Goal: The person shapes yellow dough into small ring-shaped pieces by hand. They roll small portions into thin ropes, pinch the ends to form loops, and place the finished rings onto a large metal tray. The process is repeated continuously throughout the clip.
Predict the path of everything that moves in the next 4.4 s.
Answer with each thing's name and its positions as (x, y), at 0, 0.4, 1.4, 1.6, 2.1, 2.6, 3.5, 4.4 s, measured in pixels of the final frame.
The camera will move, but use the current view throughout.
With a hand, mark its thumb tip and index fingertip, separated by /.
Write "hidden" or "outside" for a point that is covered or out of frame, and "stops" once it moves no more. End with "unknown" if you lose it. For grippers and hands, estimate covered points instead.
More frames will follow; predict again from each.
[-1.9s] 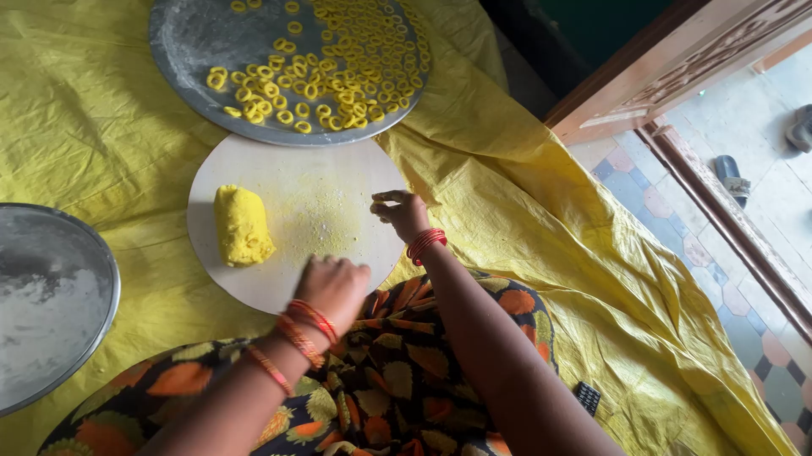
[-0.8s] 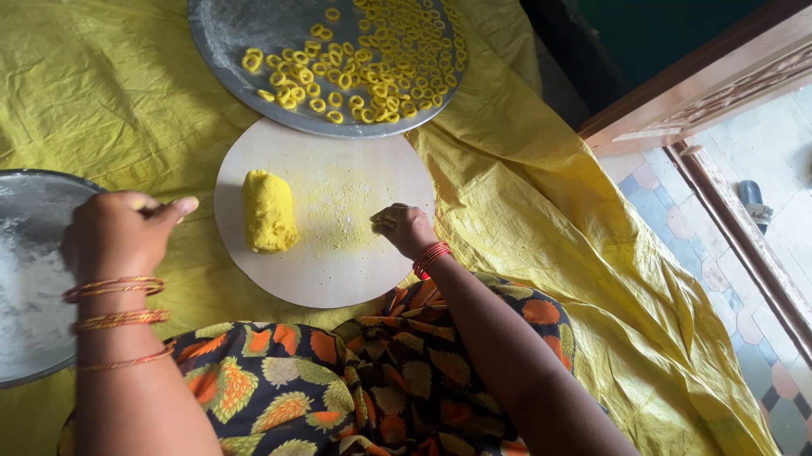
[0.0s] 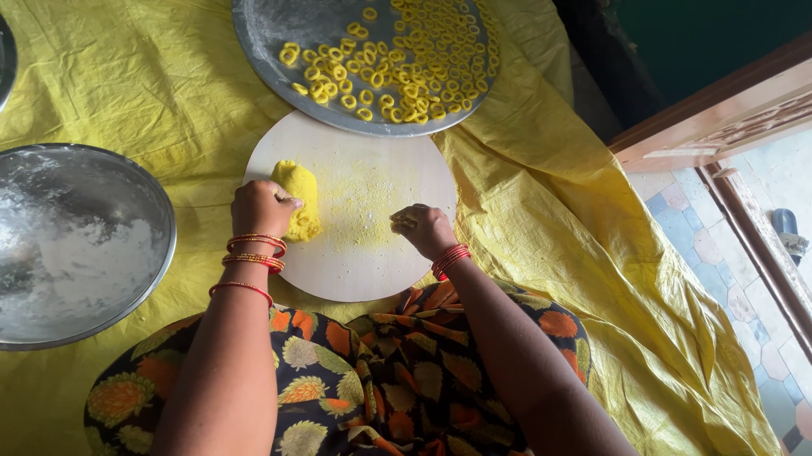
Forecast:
large yellow dough log: (298, 200) (298, 200) (298, 200) (298, 200) (298, 200) (298, 200) (263, 165) (269, 177)
small yellow dough strip: (398, 223) (398, 223) (397, 223) (396, 223) (403, 212) (419, 194) (421, 199) (414, 194)
left hand: (301, 201)/(288, 205) (288, 199)/(283, 194) (288, 196)/(286, 186) (297, 195)/(286, 188) (304, 193)/(259, 163) (389, 248)/(376, 216) (290, 186)/(225, 151) (371, 191)/(346, 156)
right hand: (393, 227)/(395, 218) (392, 227)/(394, 219) (391, 228)/(394, 218) (391, 228)/(393, 219) (403, 214)/(401, 208) (419, 198)/(418, 187) (422, 201)/(419, 190) (416, 195)/(411, 181)

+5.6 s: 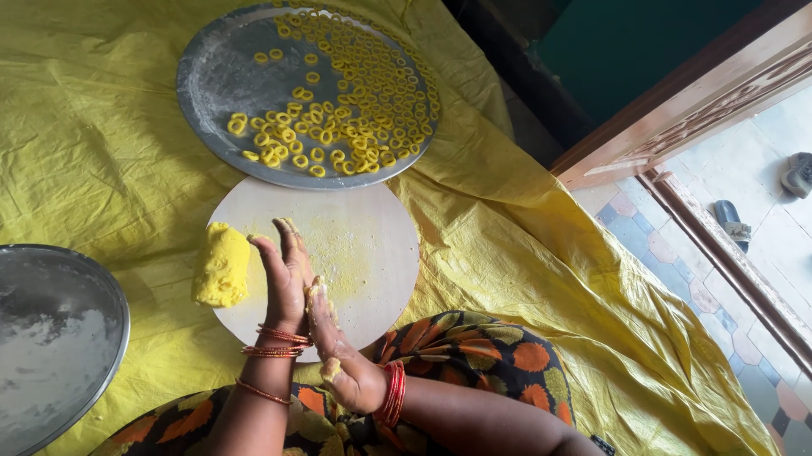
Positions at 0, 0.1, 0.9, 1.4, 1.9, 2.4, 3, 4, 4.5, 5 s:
small yellow dough strip: hidden hidden (334, 276) (299, 283) (301, 282) (303, 278) (320, 274) (334, 264) (289, 250) (261, 246)
left hand: (259, 242)/(288, 215) (295, 252)/(325, 228) (288, 251)/(347, 237) (204, 254)/(281, 204) (233, 261)/(300, 221) (237, 260)/(301, 220) (298, 230)/(321, 238) (327, 263)/(331, 254) (281, 232)/(298, 230) (269, 232)/(284, 223)
right hand: (330, 357)/(324, 295) (351, 301)/(349, 250) (344, 302)/(343, 247) (349, 321)/(337, 260) (323, 336)/(317, 265) (323, 331)/(322, 257) (332, 273)/(330, 257) (345, 273)/(344, 255) (363, 248)/(365, 236) (363, 253)/(372, 237)

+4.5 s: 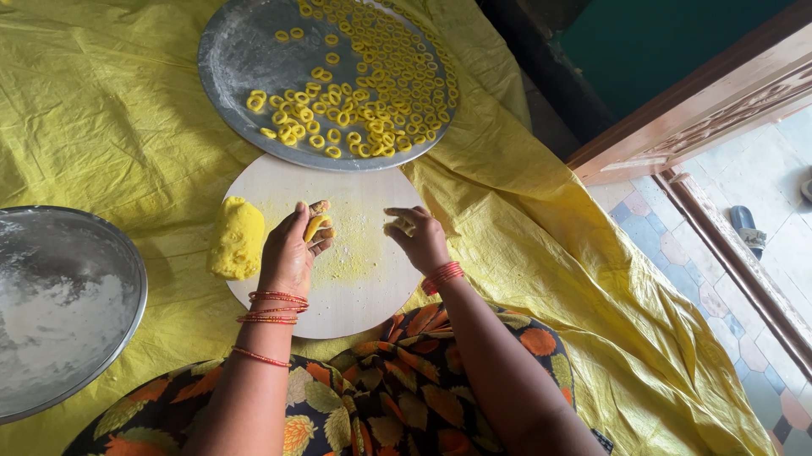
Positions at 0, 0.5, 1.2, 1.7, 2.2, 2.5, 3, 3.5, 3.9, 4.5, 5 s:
small yellow dough strip: (315, 227) (289, 220) outside hidden hidden hidden hidden hidden (312, 240) (352, 250) (346, 258)
tiny yellow dough bit: (398, 223) (416, 232) (470, 260) stops
left hand: (308, 209)/(324, 208) (298, 206)/(313, 199) (71, 375)/(186, 340) outside outside outside/(481, 446) (463, 443)/(503, 335) unknown
right hand: (386, 231)/(388, 219) (384, 236)/(394, 222) (672, 165)/(665, 134) (678, 157)/(663, 127) (690, 150)/(668, 120) (654, 147)/(630, 118) (651, 149)/(620, 120) (641, 159)/(605, 129) (560, 166)/(525, 144) (366, 276)/(371, 212) (355, 294)/(360, 221)

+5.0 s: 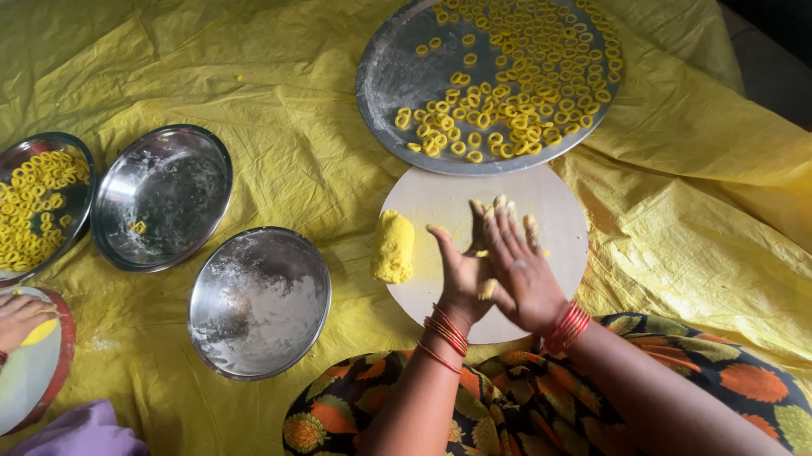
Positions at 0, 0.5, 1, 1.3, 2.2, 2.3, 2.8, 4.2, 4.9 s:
small yellow dough strip: (482, 255) (476, 263) (467, 260) (472, 252) (449, 260) (467, 248) (455, 230) (471, 240) (458, 255)
left hand: (421, 230)/(479, 199) (425, 231)/(493, 212) (412, 231)/(477, 202) (402, 227)/(477, 190) (393, 225)/(452, 186) (413, 230)/(472, 195) (400, 217)/(452, 179) (414, 221)/(469, 183) (399, 223)/(458, 178)
right hand: (483, 291)/(495, 218) (479, 302)/(488, 227) (469, 311)/(476, 234) (518, 282)/(511, 215) (474, 329)/(470, 252) (477, 304)/(485, 228) (462, 299)/(467, 227) (473, 285)/(487, 214) (480, 335)/(483, 255)

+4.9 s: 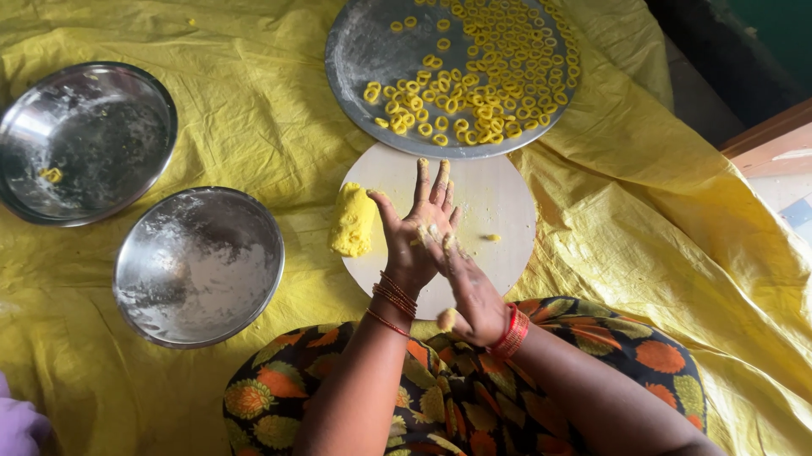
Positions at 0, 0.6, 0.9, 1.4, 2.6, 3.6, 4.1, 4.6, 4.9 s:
small yellow dough strip: (425, 234) (432, 235) (422, 231) (428, 229) (430, 227) (398, 234) (401, 233) (422, 226) (405, 238)
left hand: (366, 196)/(429, 158) (376, 197)/(444, 164) (359, 198)/(421, 157) (369, 201)/(430, 166) (366, 204)/(429, 166) (337, 199)/(395, 150) (337, 202)/(391, 153) (362, 203)/(420, 161) (353, 203)/(407, 157)
right hand: (442, 315)/(452, 236) (452, 288)/(461, 215) (454, 301)/(458, 224) (441, 302)/(444, 226) (440, 289)/(453, 216) (444, 315)/(447, 237) (454, 303)/(461, 225) (434, 297)/(447, 217) (435, 317)/(438, 238)

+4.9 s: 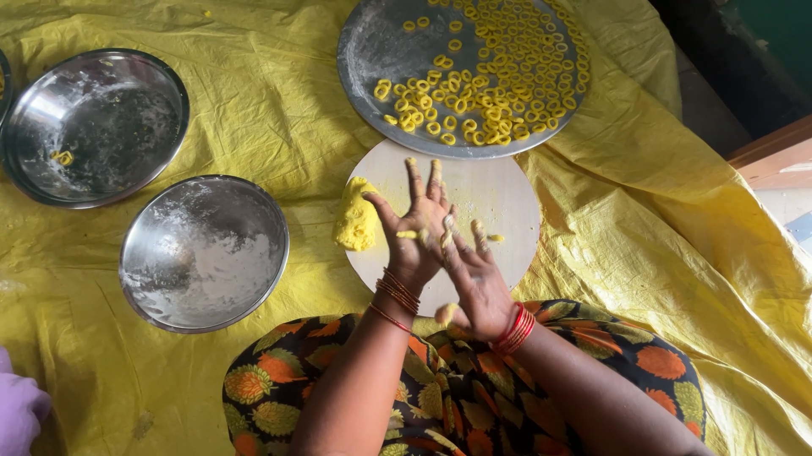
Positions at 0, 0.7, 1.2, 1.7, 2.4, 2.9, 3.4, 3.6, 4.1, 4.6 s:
small yellow dough strip: (412, 234) (443, 225) (492, 217) (481, 291) (486, 285) (484, 229) (489, 221) (488, 223) (493, 235) (489, 235)
left hand: (363, 197)/(418, 155) (399, 184)/(462, 168) (479, 227)/(485, 223) (465, 224)/(461, 216) (465, 279)/(467, 278) (470, 229)/(470, 219) (463, 216)/(460, 205) (463, 214)/(461, 205) (476, 226)/(474, 214) (481, 234)/(477, 227)
right hand: (440, 313)/(446, 235) (472, 233)/(472, 222) (500, 224)/(495, 208) (502, 227)/(499, 217) (498, 284)/(500, 272) (507, 224)/(505, 214) (518, 216)/(515, 200) (515, 213)/(507, 206) (505, 215)/(500, 210) (493, 223)/(489, 219)

